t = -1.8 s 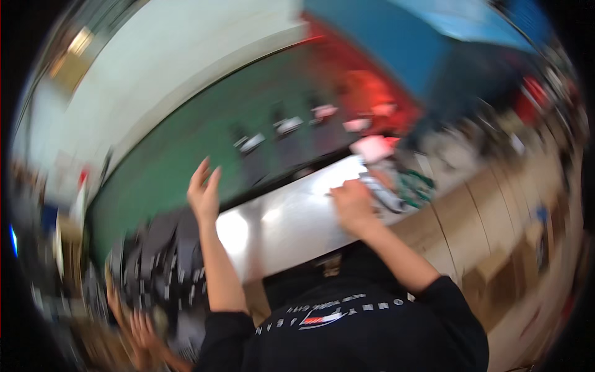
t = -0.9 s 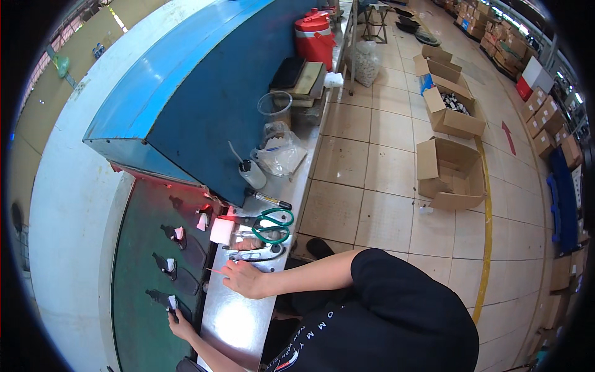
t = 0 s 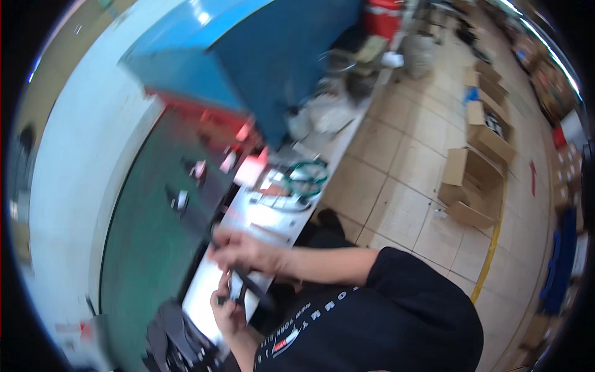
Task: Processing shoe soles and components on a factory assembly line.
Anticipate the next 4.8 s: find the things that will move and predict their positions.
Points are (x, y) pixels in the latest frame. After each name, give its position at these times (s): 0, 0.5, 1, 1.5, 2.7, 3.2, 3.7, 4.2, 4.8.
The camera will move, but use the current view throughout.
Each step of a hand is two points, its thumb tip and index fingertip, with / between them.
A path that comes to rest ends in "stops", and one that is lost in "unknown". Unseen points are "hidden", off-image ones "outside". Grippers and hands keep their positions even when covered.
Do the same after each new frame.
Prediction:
black shoe sole with heel: (244, 282) (265, 273) (271, 283) (274, 285) (285, 283) (283, 281) (285, 275) (287, 278) (288, 281)
left hand: (234, 304)/(225, 292) (239, 301)/(229, 288) (240, 306)/(229, 295) (242, 308)/(232, 296) (247, 314)/(239, 299) (245, 309)/(237, 288) (251, 305)/(243, 286) (251, 304)/(248, 287) (239, 298)/(250, 290)
right hand: (215, 258)/(223, 251) (262, 295)/(243, 273) (267, 299)/(242, 288) (268, 299)/(243, 289) (264, 303)/(240, 292) (263, 298)/(251, 293) (271, 301)/(259, 300) (272, 304)/(263, 300) (265, 300)/(263, 293)

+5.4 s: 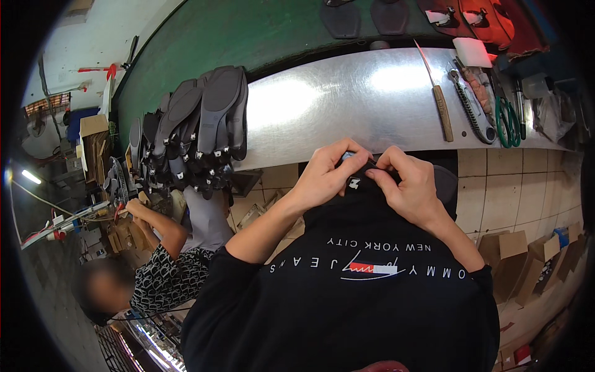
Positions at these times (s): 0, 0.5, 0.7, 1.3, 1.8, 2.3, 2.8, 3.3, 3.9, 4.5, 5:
black shoe sole with heel: (400, 179) (387, 186) (378, 184) (333, 96) (366, 88) (374, 97) (388, 102) (384, 116) (300, 83) (181, 78) (128, 146)
wooden-handled knife: (436, 88) (436, 88) (436, 88) (431, 104) (355, 152) (365, 162) (377, 161) (352, 159) (357, 151) (398, 123) (428, 94)
left hand: (362, 154)/(366, 161) (354, 169)/(357, 169) (348, 163)/(354, 164) (298, 126)/(309, 120) (326, 122)/(338, 125) (308, 112)/(335, 121) (281, 116)/(335, 127) (255, 120)/(328, 124) (302, 105)/(324, 127) (178, 108)/(186, 102) (124, 154)/(126, 156)
right hand: (373, 172)/(386, 169) (368, 181)/(374, 176) (363, 174)/(367, 171) (418, 102)/(414, 83) (362, 158)/(353, 128) (364, 156)/(357, 134) (370, 150)/(356, 143) (357, 168)/(353, 163) (360, 156)/(364, 157) (398, 126)/(397, 134) (434, 101)/(425, 88)

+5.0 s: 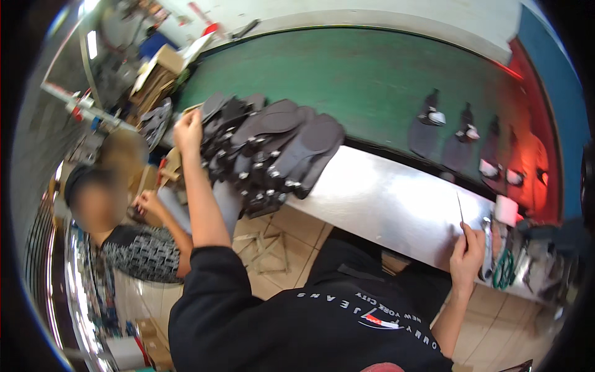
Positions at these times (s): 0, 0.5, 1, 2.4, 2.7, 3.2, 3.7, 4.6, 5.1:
black shoe sole with heel: (426, 127) (421, 127) (430, 121) (421, 255) (421, 256) (422, 265) (426, 271) (424, 268) (421, 265)
left hand: (205, 113)/(203, 116) (427, 119)/(419, 104) (429, 120)/(427, 111) (399, 238)/(409, 222) (398, 243)/(409, 225) (394, 246)/(413, 235) (393, 251)/(416, 244) (400, 248)/(419, 232) (398, 244)/(415, 230)
right hand: (465, 237)/(464, 226) (469, 231)/(474, 218) (473, 233)/(482, 220) unknown

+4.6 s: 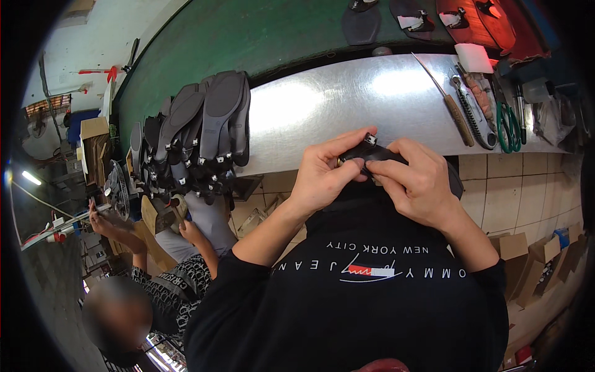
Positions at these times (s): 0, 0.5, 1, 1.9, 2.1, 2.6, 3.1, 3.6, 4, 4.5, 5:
black shoe sole with heel: (404, 167) (400, 165) (394, 162) (398, 177) (396, 178) (381, 179) (336, 94) (398, 83) (398, 93) (400, 96) (394, 127)
wooden-handled knife: (445, 97) (445, 97) (445, 97) (445, 97) (445, 97) (445, 97) (437, 108) (378, 151) (379, 153) (391, 149) (353, 196)
left hand: (360, 160)/(371, 130) (357, 156)/(368, 130) (352, 150)/(365, 124) (352, 153)/(366, 156) (360, 160)/(367, 158) (346, 163)/(350, 159) (295, 129)/(307, 120) (344, 111)/(362, 117) (333, 105)/(358, 112) (289, 105)/(349, 116) (254, 143)/(321, 145)
right hand: (385, 175)/(381, 165) (379, 180)/(381, 167) (380, 177)/(381, 167) (375, 169)/(387, 168) (374, 171)/(387, 169) (372, 162)/(378, 160) (434, 104)/(434, 89) (380, 154)/(377, 127) (386, 147)/(379, 129) (393, 143)/(383, 141) (354, 201)/(352, 201)

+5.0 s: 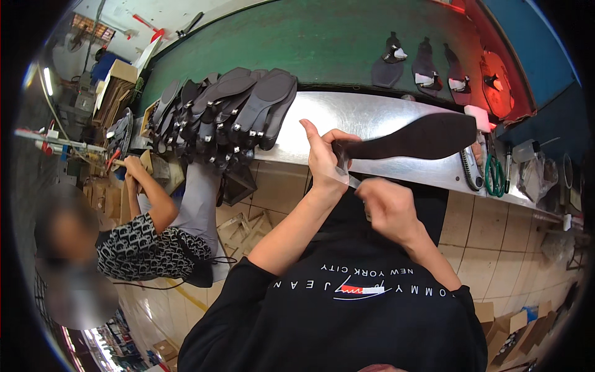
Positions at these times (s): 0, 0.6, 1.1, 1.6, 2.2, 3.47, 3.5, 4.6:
black shoe sole with heel: (409, 142) (352, 79) (354, 97) (331, 92) (182, 78) hidden hidden hidden
black shoe sole with heel: (389, 63) (389, 63) (389, 63) (389, 63) (389, 63) (376, 56) (379, 54) (415, 159)
wooden-handled knife: (364, 190) (355, 205) (395, 157) (388, 160) (446, 142) (448, 145) stops
left hand: (301, 121)/(351, 142) (319, 120)/(351, 126) (357, 118)/(367, 104) (373, 135)/(360, 102) (167, 96)/(171, 90) (377, 69)/(371, 59) (379, 66)/(373, 57) (362, 152)/(365, 134)
right hand: (363, 196)/(362, 195) (359, 208)/(362, 202) (393, 151)/(391, 120) (387, 143)/(380, 126) (444, 139)/(441, 124) (440, 150)/(449, 131) (440, 153)/(448, 135) (408, 180)/(428, 167)

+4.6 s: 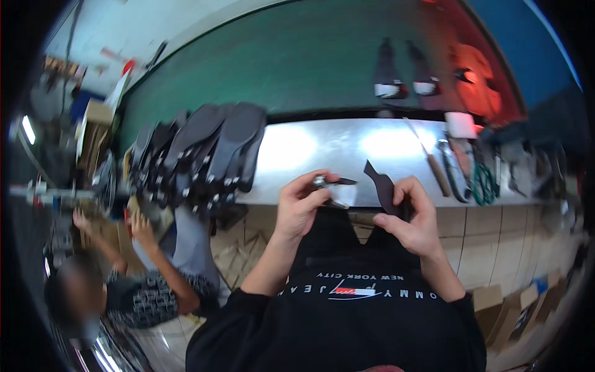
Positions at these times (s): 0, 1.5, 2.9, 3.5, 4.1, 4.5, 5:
black shoe sole with heel: (383, 191) (364, 216) (372, 219) (373, 213) (371, 216) (369, 215) (374, 221)
left hand: (326, 192)/(327, 171) (329, 220)/(332, 197) (325, 214)/(337, 196) (332, 217)/(340, 194) (333, 212)/(342, 191) (328, 204)/(340, 189) (334, 199)/(345, 209)
right hand: (376, 219)/(397, 201) (361, 229)/(356, 204) (354, 224)/(351, 208) (357, 230)/(350, 219) (353, 230)/(354, 218) (352, 231)/(352, 218) (351, 224)/(359, 219)

